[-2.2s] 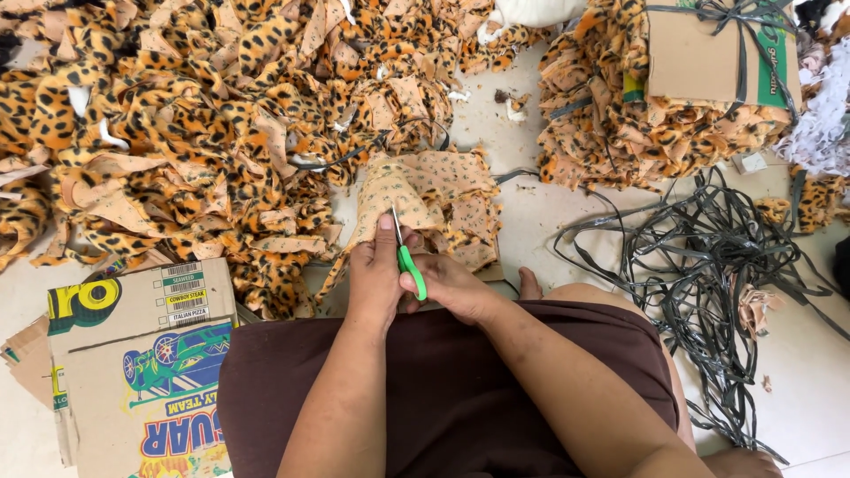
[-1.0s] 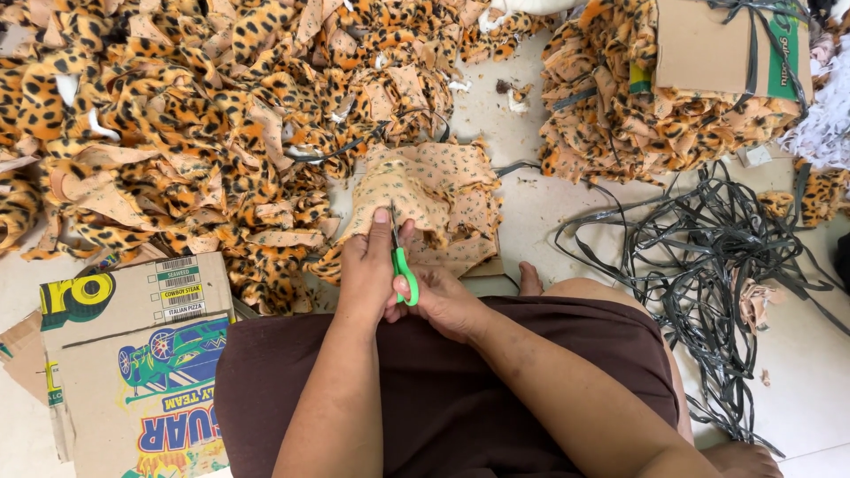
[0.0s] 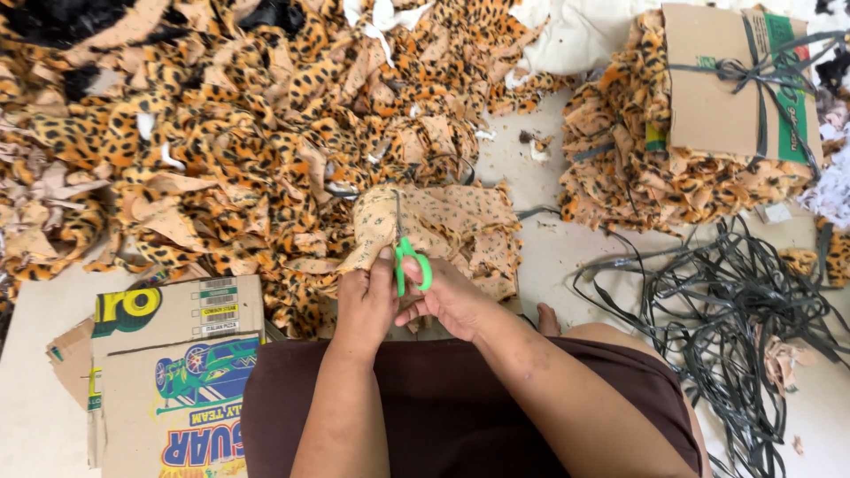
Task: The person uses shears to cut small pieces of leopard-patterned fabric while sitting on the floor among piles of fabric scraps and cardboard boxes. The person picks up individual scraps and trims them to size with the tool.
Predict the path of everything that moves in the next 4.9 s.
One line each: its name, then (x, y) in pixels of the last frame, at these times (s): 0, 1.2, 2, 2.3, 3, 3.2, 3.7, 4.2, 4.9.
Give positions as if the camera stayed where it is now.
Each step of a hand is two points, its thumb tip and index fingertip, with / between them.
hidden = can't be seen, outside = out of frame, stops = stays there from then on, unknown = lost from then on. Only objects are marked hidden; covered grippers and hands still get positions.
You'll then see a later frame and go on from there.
green-handled scissors: (404, 248) (387, 231) (379, 226) (376, 228) (386, 185) (360, 182) (500, 159) (538, 174) (505, 182)
wide leopard fabric strip with tan backing: (379, 223) (361, 216) (344, 221) (337, 226) (319, 223) (240, 238) (449, 216) (510, 226) (494, 241)
left hand: (385, 251)/(402, 299) (356, 223)/(385, 259) (345, 224)/(368, 247) (344, 241)/(357, 248) (320, 234)/(297, 239) (278, 239)/(255, 229) (447, 257)/(436, 248) (509, 284)/(496, 289) (517, 300)/(513, 332)
right hand: (395, 260)/(385, 284) (385, 237)/(372, 270) (378, 230)/(368, 262) (368, 242)/(370, 272) (380, 202)/(365, 221) (346, 206)/(333, 228) (491, 155)/(452, 176) (512, 188)/(533, 176) (509, 206)/(518, 188)

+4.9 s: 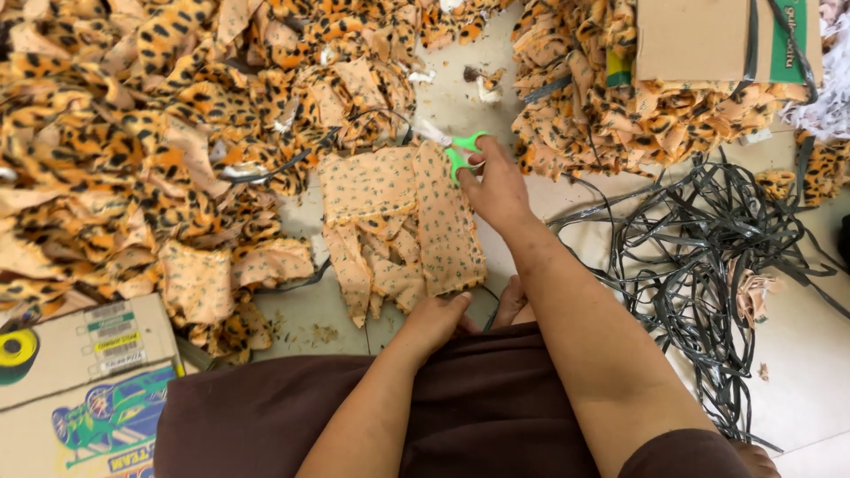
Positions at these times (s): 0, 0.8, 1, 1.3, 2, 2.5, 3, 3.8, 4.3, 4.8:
green-handled scissors: (454, 146) (416, 190) (376, 172) (383, 199) (379, 65) (428, 131) (424, 124) (404, 197) (382, 232) (268, 280)
wide leopard fabric strip with tan backing: (446, 223) (416, 183) (416, 183) (416, 183) (416, 183) (416, 183) (416, 183) hidden hidden hidden
long leopard fabric strip: (232, 272) (232, 272) (223, 256) (239, 226) (345, 249) (415, 230) (397, 244) (384, 276) stops
left hand: (476, 293)/(476, 324) (227, 198)/(225, 203) (263, 216)/(270, 211) (232, 203)/(227, 200) (354, 217)/(347, 188) (409, 263)/(386, 249) (397, 273)/(375, 269) (358, 272)/(348, 254) (304, 270)/(287, 239) (84, 292)/(61, 278)
right hand: (461, 175)/(470, 150) (389, 224)/(397, 201) (350, 209)/(357, 208) (352, 234)/(360, 221) (334, 122)/(363, 47) (402, 165)/(426, 141) (419, 160)/(427, 143) (392, 219)/(403, 189) (361, 254)/(367, 210) (263, 308)/(253, 278)

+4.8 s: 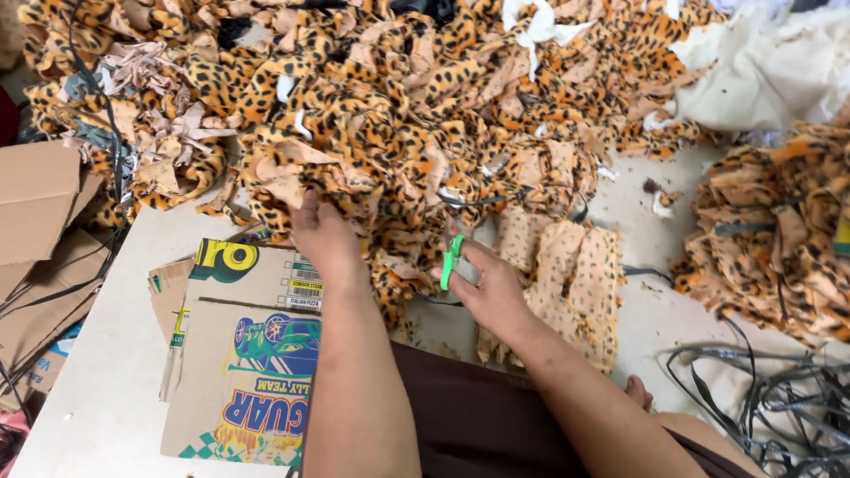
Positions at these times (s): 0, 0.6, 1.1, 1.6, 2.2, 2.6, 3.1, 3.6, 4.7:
green-handled scissors: (453, 252) (335, 135) (441, 196) (413, 283) (424, 259) (437, 248) (536, 222) (631, 229) (536, 341)
small leopard fabric scrap: (292, 179) (334, 182) (373, 213) (408, 224) (394, 216) (390, 217) (396, 216) (523, 250) (576, 305)
left hand: (325, 205)/(311, 190) (374, 218)/(352, 206) (370, 213)/(362, 207) (381, 214)/(406, 215) (396, 219)/(411, 258) (415, 222)/(426, 265) (442, 229)/(450, 259) (505, 273)/(494, 265) (454, 238)/(453, 205)
right hand: (439, 272)/(442, 246) (316, 175)/(329, 182) (411, 236)/(416, 235) (416, 301)/(409, 330) (414, 275)/(400, 289) (428, 257)/(410, 275) (530, 243)/(484, 256) (614, 258)/(591, 257) (554, 360)/(561, 343)

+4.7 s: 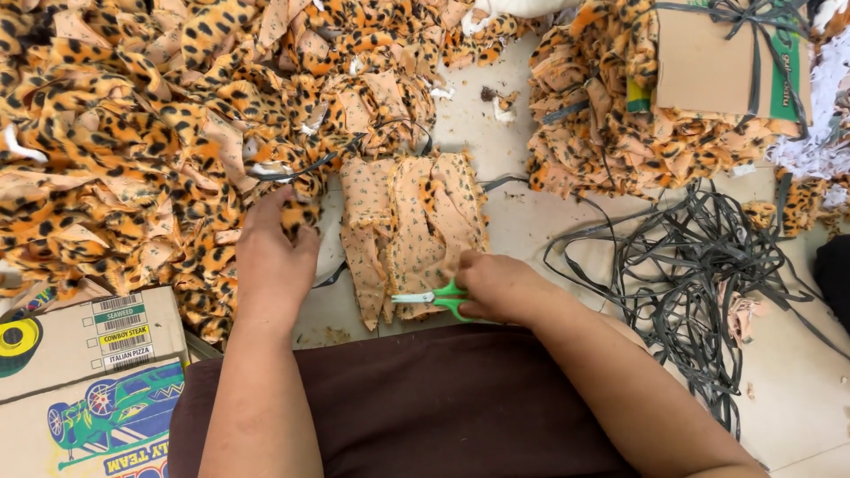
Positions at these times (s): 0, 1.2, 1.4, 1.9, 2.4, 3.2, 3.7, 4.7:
green-handled scissors: (441, 297) (368, 156) (380, 135) (511, 166) (478, 214) (354, 176) (455, 174) (398, 180)
curled leopard fabric scrap: (297, 212) hidden (283, 248) (350, 261) (493, 233) (385, 241) (365, 234) (365, 234)
left hand: (304, 233)/(291, 195) (341, 244)/(300, 148) (367, 252)/(362, 229) (322, 204)/(325, 171) (390, 222)/(379, 151) (382, 254)/(357, 258) (375, 235)/(373, 210) (428, 267)/(410, 228)
right hand: (463, 310)/(466, 290) (355, 207)/(337, 197) (366, 195)/(342, 178) (498, 225)/(467, 221) (452, 245)/(446, 209) (375, 202)/(370, 161) (436, 193)/(438, 175) (370, 198)/(374, 170)

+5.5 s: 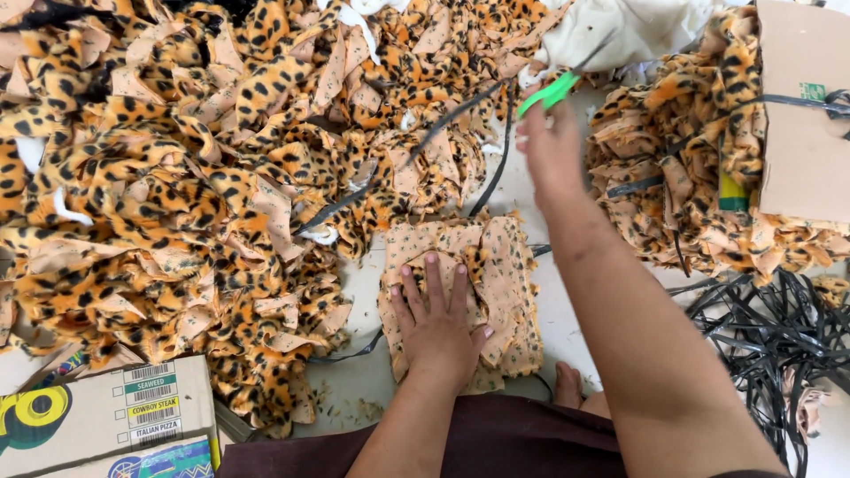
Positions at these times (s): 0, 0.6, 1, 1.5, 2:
green-handled scissors: (560, 84) (389, 114) (423, 145) (400, 154) (410, 114)
black plastic strap: (445, 122) (422, 129) (452, 84) stops
crumpled leopard fabric scrap: hidden hidden hidden (420, 202) (345, 138)
left hand: (489, 328)/(459, 267) (358, 250)/(358, 198) (371, 259)/(369, 214) (364, 258)/(363, 217) (337, 243)/(347, 209)
right hand: (531, 100)/(537, 98) (375, 152)/(381, 164) (416, 166)/(421, 167) (381, 190)/(397, 190) (387, 139)/(380, 154)

